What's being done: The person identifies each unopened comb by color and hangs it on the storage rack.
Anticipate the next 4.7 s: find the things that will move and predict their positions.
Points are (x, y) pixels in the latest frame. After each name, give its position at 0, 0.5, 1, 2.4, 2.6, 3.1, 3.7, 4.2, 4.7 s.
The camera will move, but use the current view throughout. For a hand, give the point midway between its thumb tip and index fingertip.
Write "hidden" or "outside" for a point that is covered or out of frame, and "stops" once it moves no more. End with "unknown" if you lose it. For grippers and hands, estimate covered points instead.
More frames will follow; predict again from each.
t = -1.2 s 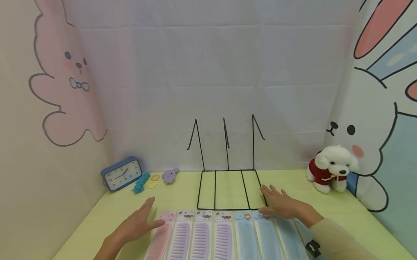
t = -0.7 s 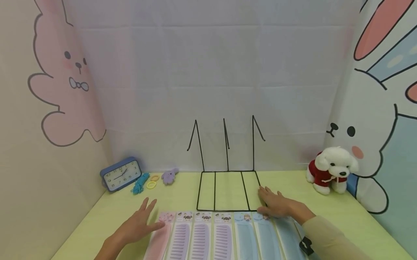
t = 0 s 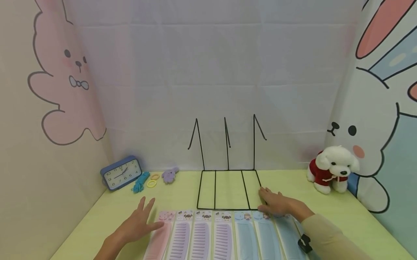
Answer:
packaged pink comb: (160, 239) (160, 239) (161, 238) (148, 232) (151, 226) (174, 207) (186, 201) (190, 195) (196, 175)
left hand: (157, 211) (161, 226) (159, 240) (148, 228) (152, 219) (170, 199) (182, 190) (185, 185) (189, 169)

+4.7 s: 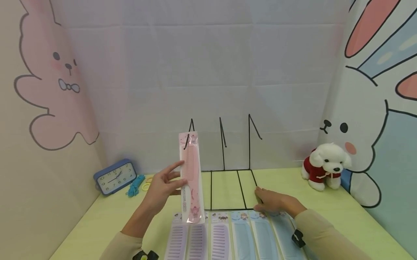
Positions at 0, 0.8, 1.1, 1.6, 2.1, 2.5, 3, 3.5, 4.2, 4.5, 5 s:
packaged pink comb: (191, 176) (195, 155) (195, 153) (192, 147) stops
left hand: (184, 170) (188, 152) (188, 150) (188, 149) (185, 152) (184, 160) (181, 188) (177, 214) (178, 231) (180, 237) (180, 242)

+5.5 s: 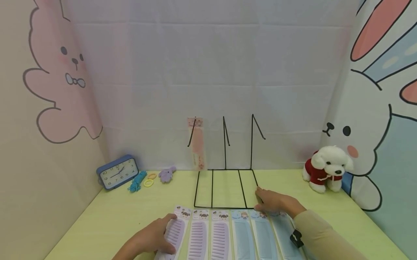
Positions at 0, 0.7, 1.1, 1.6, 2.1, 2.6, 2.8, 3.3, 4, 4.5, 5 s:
packaged purple comb: (175, 236) (172, 231) (181, 224) (198, 214) (219, 205) (222, 194) (224, 192) (225, 180) (225, 155) (226, 151) (225, 145)
left hand: (176, 234) (174, 229) (182, 217) (197, 206) (215, 194) (220, 184) (221, 181) (221, 169) (221, 150) stops

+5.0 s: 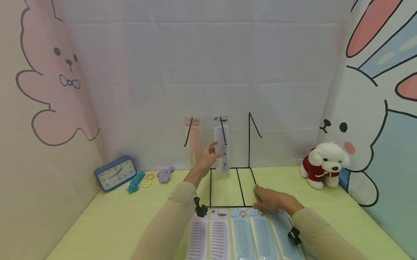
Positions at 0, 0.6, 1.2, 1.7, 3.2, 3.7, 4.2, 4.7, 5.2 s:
packaged purple comb: (197, 238) (197, 238) (197, 238) (197, 238) (195, 240) (191, 240) (190, 241) (187, 237) (195, 225)
left hand: (219, 147) (212, 151) (206, 177) (194, 208) (197, 230) (193, 235) (192, 237) (190, 233) (196, 211)

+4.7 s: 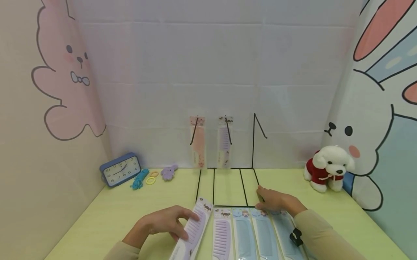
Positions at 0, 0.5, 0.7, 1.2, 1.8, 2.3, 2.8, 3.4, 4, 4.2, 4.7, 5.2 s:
packaged purple comb: (194, 231) (203, 218) (207, 214) (219, 206) (229, 193) (230, 182) (230, 170) (228, 155) (228, 151) (228, 150) (224, 146) (224, 143)
left hand: (193, 230) (200, 208) (203, 204) (213, 195) (223, 182) (223, 172) (224, 160) (224, 148) (221, 145) (222, 145) (222, 146) (218, 147)

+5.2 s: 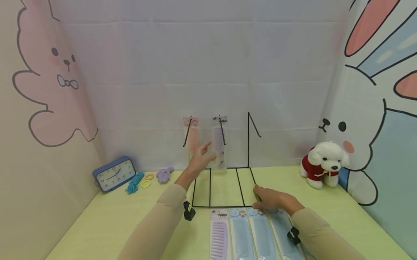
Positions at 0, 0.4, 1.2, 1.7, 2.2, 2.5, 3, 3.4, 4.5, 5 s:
packaged purple comb: (220, 238) (220, 238) (220, 238) (220, 238) (220, 241) (220, 241) (213, 240) (211, 241) (217, 228) (218, 215)
left hand: (213, 148) (212, 161) (220, 226) (217, 240) (220, 242) (219, 243) (212, 246) (209, 255) (213, 229) (216, 206)

